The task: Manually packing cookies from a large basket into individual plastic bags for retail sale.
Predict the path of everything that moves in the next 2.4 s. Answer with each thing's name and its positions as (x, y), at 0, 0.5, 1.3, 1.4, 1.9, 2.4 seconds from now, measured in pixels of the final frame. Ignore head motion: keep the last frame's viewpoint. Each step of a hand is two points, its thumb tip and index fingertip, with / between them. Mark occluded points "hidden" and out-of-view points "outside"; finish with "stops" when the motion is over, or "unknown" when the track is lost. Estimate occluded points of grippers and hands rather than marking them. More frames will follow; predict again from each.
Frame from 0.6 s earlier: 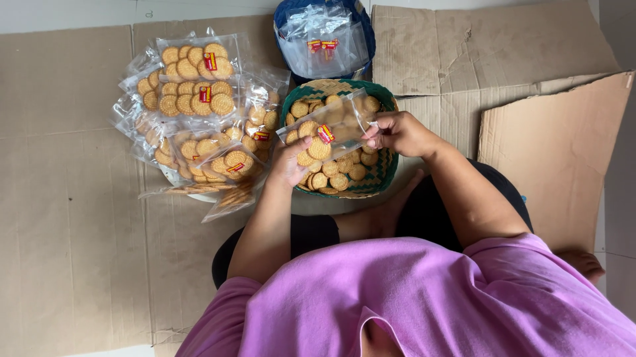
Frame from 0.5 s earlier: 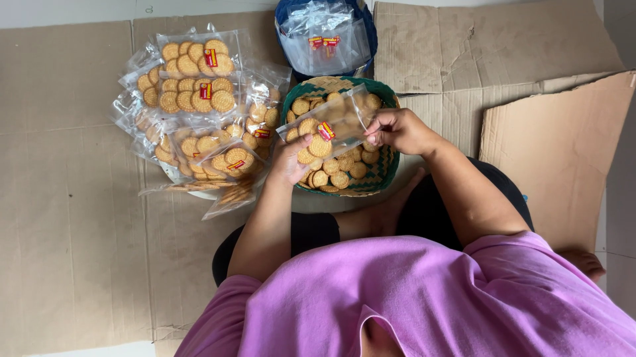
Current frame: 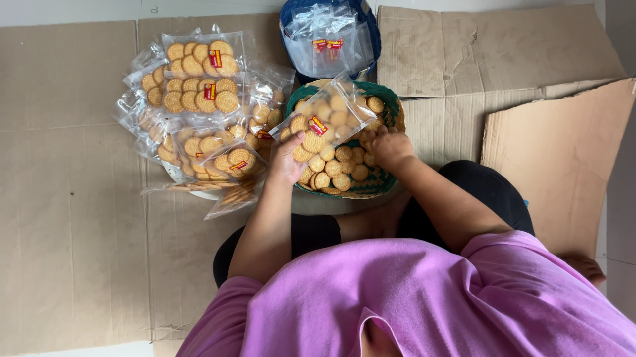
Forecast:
clear plastic bag with cookies: (322, 121) (322, 119) (323, 121) (323, 121) (325, 124) (330, 135)
round golden cookie: hidden hidden (383, 100) (390, 97) (393, 91) (372, 106)
left hand: (303, 137)/(299, 128) (304, 136)/(301, 127) (304, 133)/(299, 124) (304, 134)/(299, 125) (306, 135)/(301, 123) (315, 142)/(309, 123)
right hand: (377, 143)/(377, 138) (375, 147)/(369, 138) (387, 102)/(389, 99) (394, 98)/(395, 96) (396, 92)/(396, 83) (380, 109)/(386, 101)

